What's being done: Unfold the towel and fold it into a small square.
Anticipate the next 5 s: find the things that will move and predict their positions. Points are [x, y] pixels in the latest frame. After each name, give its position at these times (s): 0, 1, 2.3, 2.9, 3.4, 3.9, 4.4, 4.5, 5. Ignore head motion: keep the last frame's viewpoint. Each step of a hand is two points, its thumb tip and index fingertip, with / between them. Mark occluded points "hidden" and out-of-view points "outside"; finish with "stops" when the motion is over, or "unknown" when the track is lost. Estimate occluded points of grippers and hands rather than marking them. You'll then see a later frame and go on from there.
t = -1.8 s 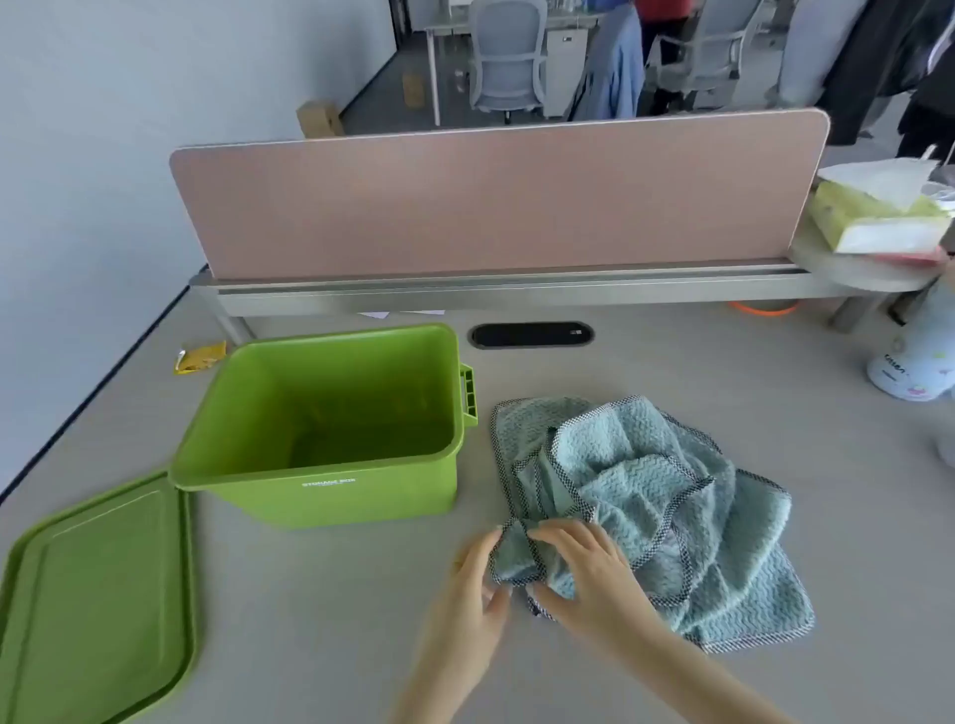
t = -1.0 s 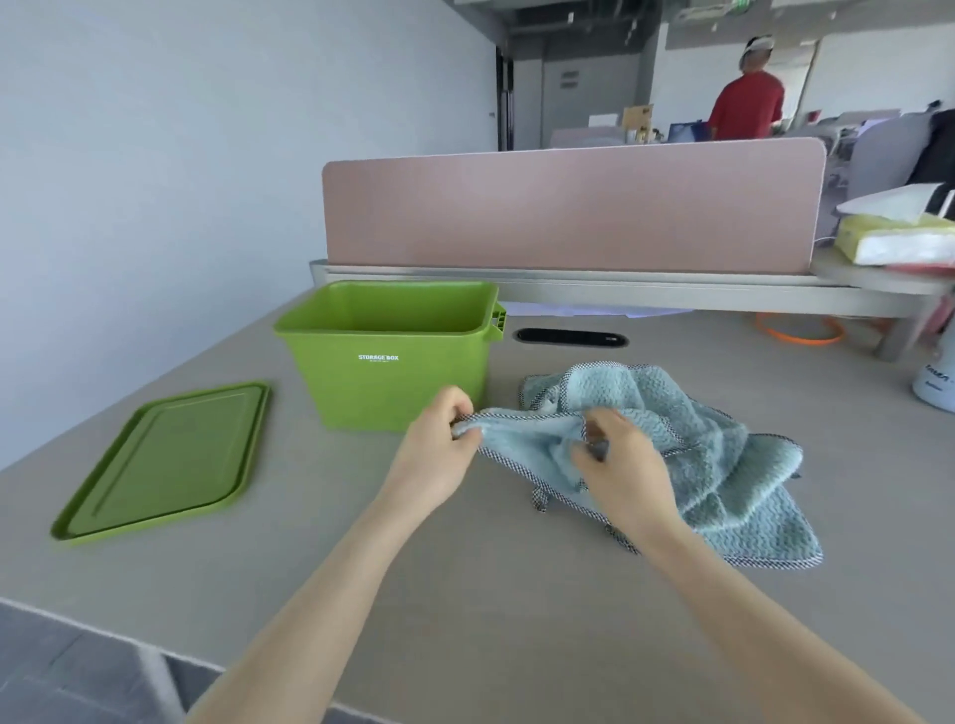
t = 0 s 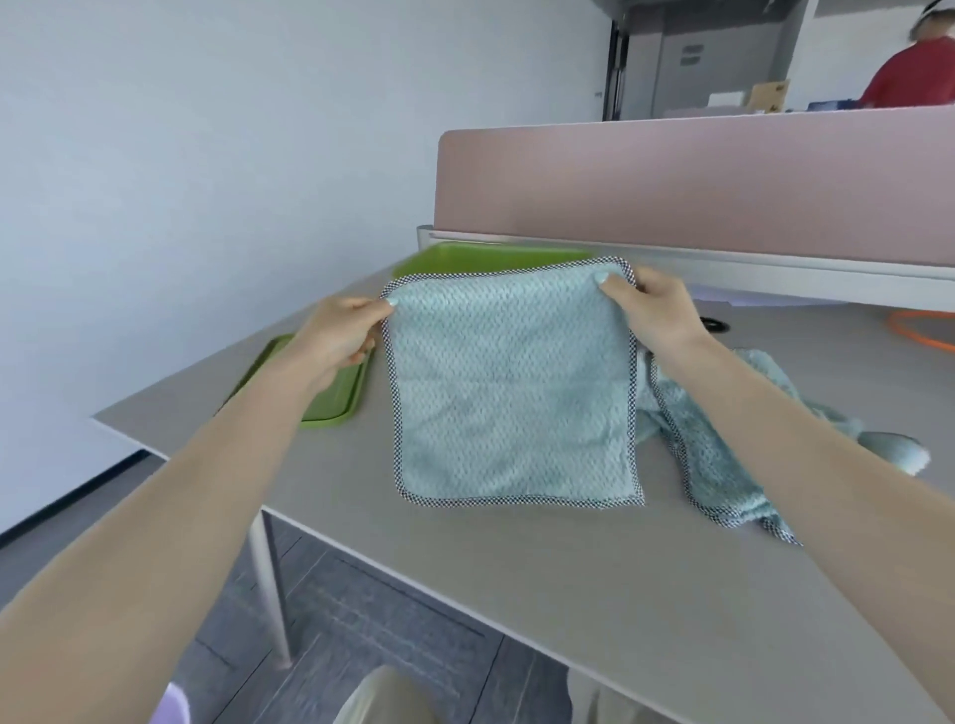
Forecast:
light teal towel with checkered trim: [513, 388] [476, 447] [478, 446] [477, 446] [482, 451] [485, 441] [461, 450] [440, 454] [447, 434]
left hand: [395, 300]/[403, 307] [372, 427]/[374, 448] [375, 429]/[387, 410] [462, 423]/[452, 394] [480, 459]/[428, 411] [501, 460]/[471, 412] [424, 478]/[407, 422] [432, 483]/[406, 424] [447, 494]/[405, 425]
right hand: [596, 272]/[599, 295] [552, 400]/[578, 427] [551, 405]/[554, 410] [489, 418]/[485, 397] [547, 431]/[571, 417] [564, 421]/[546, 379] [508, 413]/[490, 368] [469, 425]/[450, 380] [398, 479]/[400, 415]

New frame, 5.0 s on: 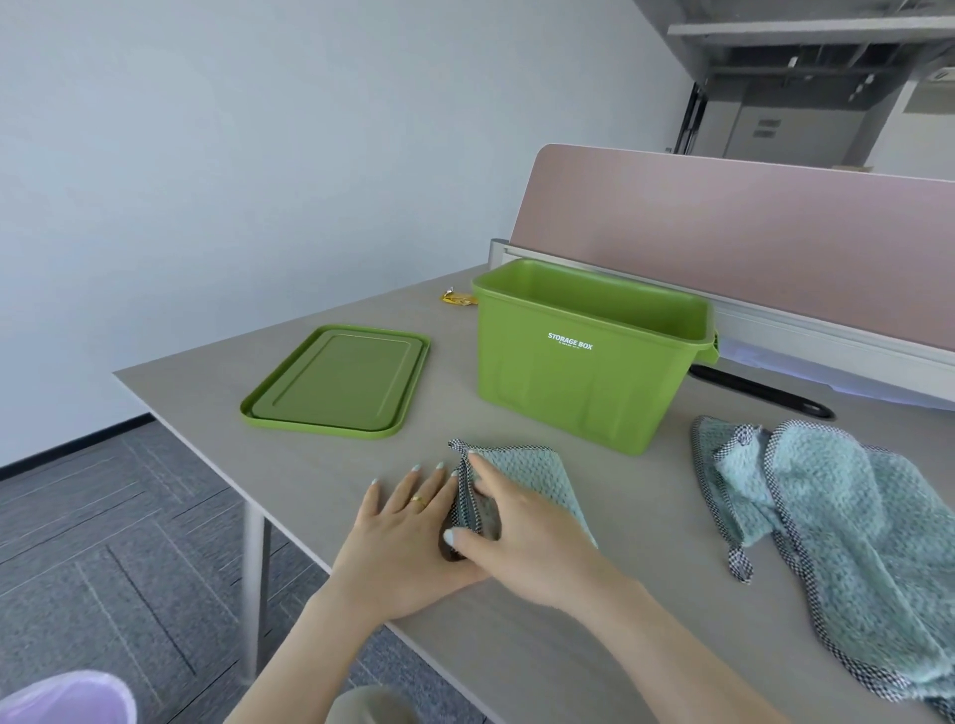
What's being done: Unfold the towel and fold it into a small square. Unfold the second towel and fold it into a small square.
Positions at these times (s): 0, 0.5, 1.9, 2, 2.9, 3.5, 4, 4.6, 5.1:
light teal towel with checkered trim: hidden hidden [801, 387] [798, 372] [670, 379] [654, 576] [613, 524] [586, 512] [560, 510]
left hand: [512, 563]/[460, 456] [451, 461]/[451, 420] [761, 279]/[749, 310] [769, 239]/[747, 268] [587, 209]/[586, 233] [577, 565]/[529, 514] [538, 452]/[531, 454] [503, 438]/[501, 439] [480, 437]/[478, 435]
right hand: [450, 527]/[461, 445] [523, 515]/[519, 462] [777, 483]/[818, 435] [787, 488]/[838, 442] [809, 324]/[808, 327] [774, 595]/[756, 604] [697, 489]/[696, 490] [650, 477]/[667, 486] [627, 495]/[666, 499]

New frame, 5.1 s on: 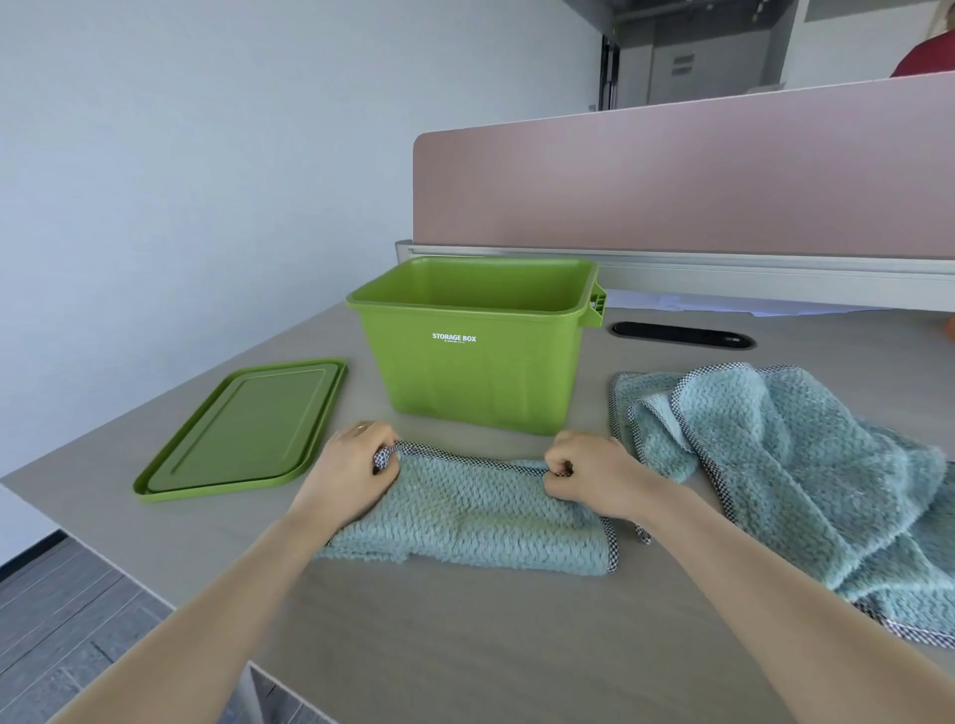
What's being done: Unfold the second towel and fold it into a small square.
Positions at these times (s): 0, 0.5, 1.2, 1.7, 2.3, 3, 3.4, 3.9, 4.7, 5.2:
light teal towel with checkered trim: [480, 512] [488, 481] [525, 515] [591, 504] [586, 477] [602, 509] [596, 510] [589, 506] [521, 502] [518, 509]
left hand: [391, 456]/[388, 455] [375, 403]/[363, 410] [388, 491]/[390, 482] [470, 468]/[484, 460] [448, 429]/[452, 425] [595, 532]/[548, 460] [602, 548]/[539, 458] [547, 509]/[492, 427] [536, 559]/[447, 465] [470, 492]/[437, 447]
right hand: [546, 480]/[577, 477] [571, 421]/[605, 439] [591, 448]/[606, 462] [662, 438]/[658, 435] [682, 389]/[677, 385] [673, 453]/[659, 445] [681, 506]/[649, 442] [699, 485]/[650, 411] [472, 502]/[464, 472] [533, 453]/[520, 444]

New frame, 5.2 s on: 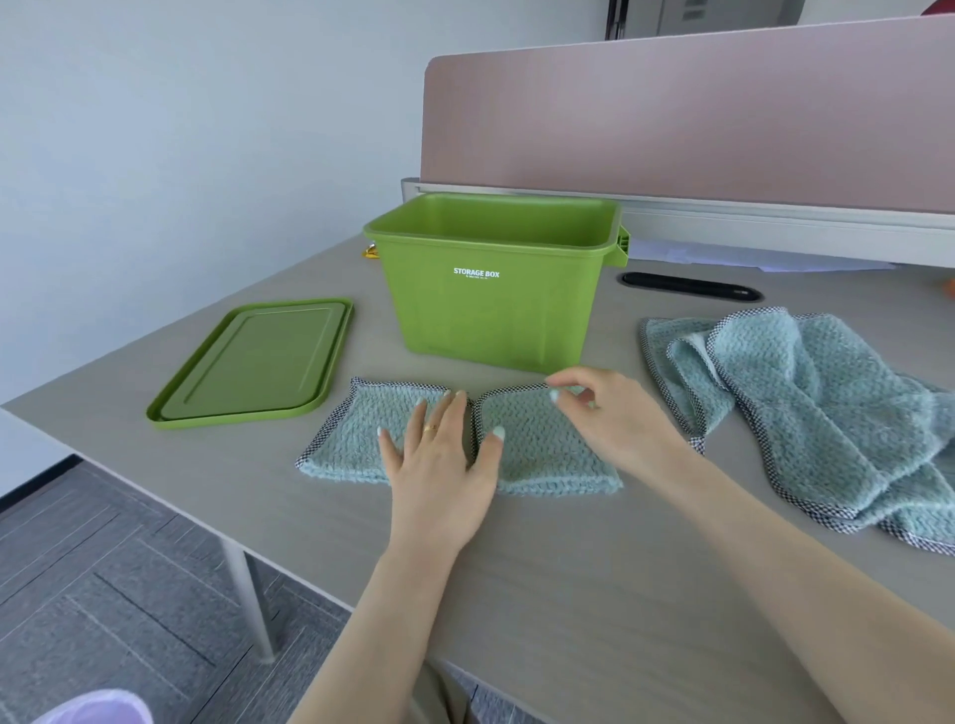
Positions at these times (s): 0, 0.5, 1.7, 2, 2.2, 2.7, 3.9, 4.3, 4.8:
light teal towel with checkered trim: [537, 440] [526, 436] [539, 433] [544, 421] [528, 388] [416, 387] [382, 423] [397, 422] [360, 431]
left hand: [492, 423]/[458, 381] [465, 416]/[455, 412] [476, 439]/[475, 434] [477, 445]/[483, 439] [466, 414]/[471, 405] [368, 368]/[396, 372] [319, 394]/[334, 377] [364, 381]/[369, 345] [465, 412]/[447, 375]
right hand: [554, 387]/[540, 380] [563, 478]/[529, 449] [583, 405]/[600, 423] [588, 360]/[591, 383] [567, 329]/[555, 348] [448, 364]/[474, 323] [429, 432]/[408, 408] [469, 443]/[427, 402] [658, 426]/[673, 391]

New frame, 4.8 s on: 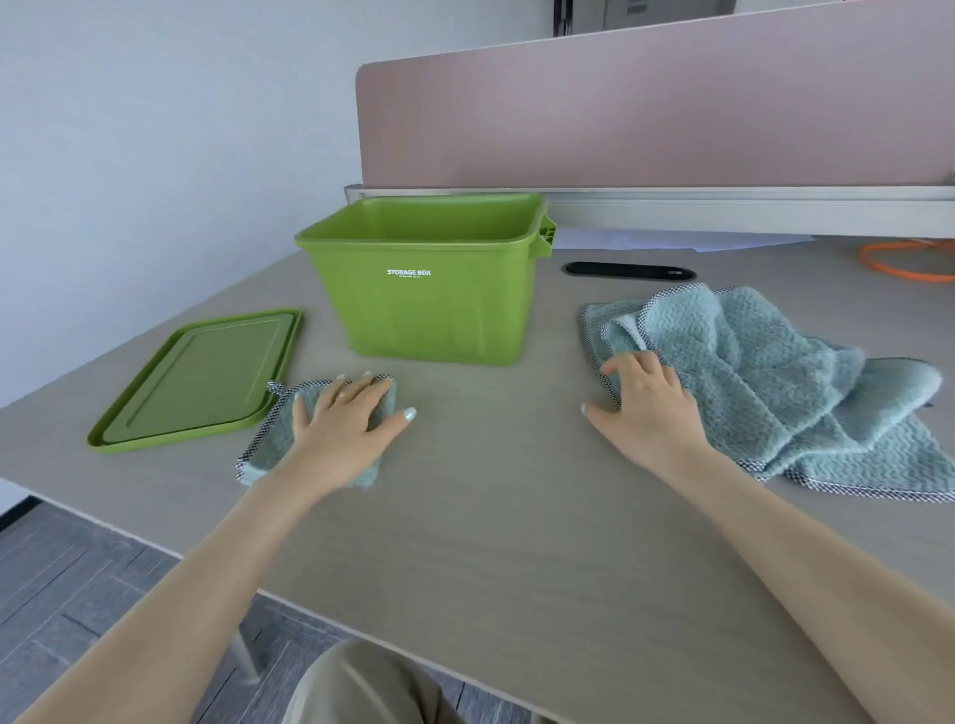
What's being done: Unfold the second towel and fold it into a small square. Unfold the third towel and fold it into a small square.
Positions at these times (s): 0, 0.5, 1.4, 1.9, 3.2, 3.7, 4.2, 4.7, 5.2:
light teal towel with checkered trim: [306, 436] [343, 422] stops
light teal towel with checkered trim: [616, 336] [634, 342] [519, 345] [522, 277] [526, 457] [558, 401] [580, 384] [594, 359] [606, 367]
left hand: [408, 407]/[391, 374] [644, 398]/[613, 393] [506, 223]/[526, 209] [369, 146]/[361, 150] [412, 407]/[421, 405] [444, 352]/[432, 354] [465, 363]/[446, 356] [464, 358]/[493, 348] [487, 337]/[487, 348]
right hand: [591, 404]/[605, 370] [669, 379]/[646, 349] [582, 305]/[599, 341] [640, 141]/[642, 152] [605, 405]/[595, 396] [655, 326]/[641, 335] [678, 288]/[687, 301] [704, 253]/[718, 267] [710, 248]/[731, 265]

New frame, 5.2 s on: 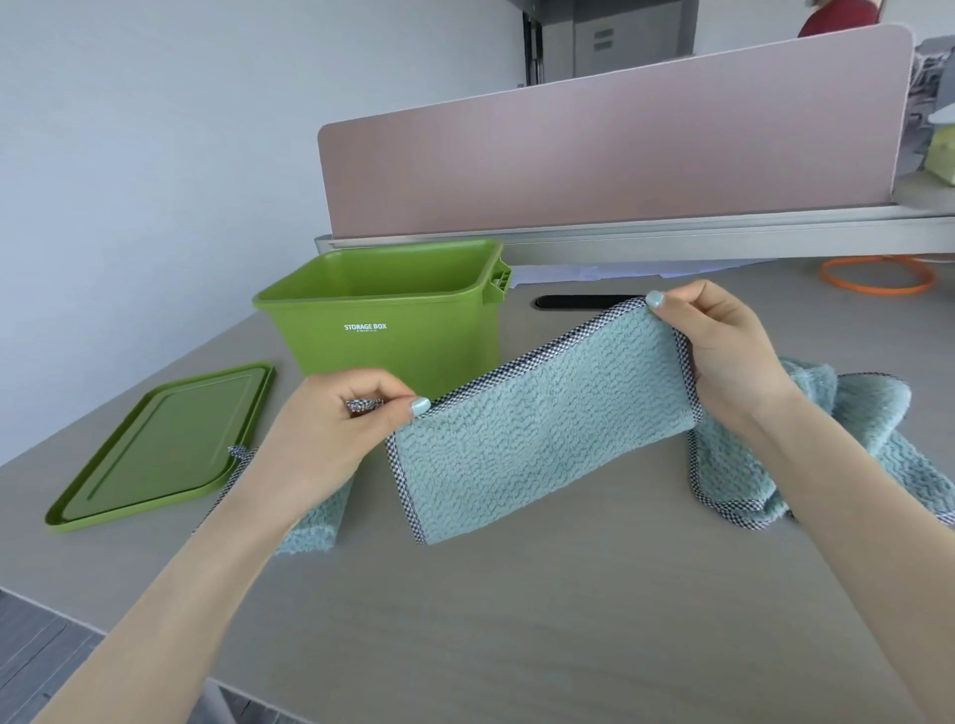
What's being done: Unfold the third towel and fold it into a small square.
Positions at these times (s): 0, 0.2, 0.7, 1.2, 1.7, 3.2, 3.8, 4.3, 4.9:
light teal towel with checkered trim: [548, 421] [548, 423] [535, 443] [516, 487] [529, 482] [474, 495] [463, 478] [464, 478] [487, 469]
left hand: [428, 397]/[427, 409] [431, 421]/[427, 431] [404, 413]/[394, 409] [402, 440]/[418, 426] [560, 497]/[509, 424] [403, 446]/[422, 474] [407, 470]/[415, 448] [387, 444]/[403, 433] [479, 462]/[459, 428]
right hand: [646, 292]/[665, 309] [640, 292]/[655, 312] [632, 307]/[647, 319] [604, 399]/[599, 391] [596, 437]/[567, 408] [417, 445]/[415, 408] [500, 520]/[473, 461] [515, 506]/[482, 452] [534, 488]/[496, 438]

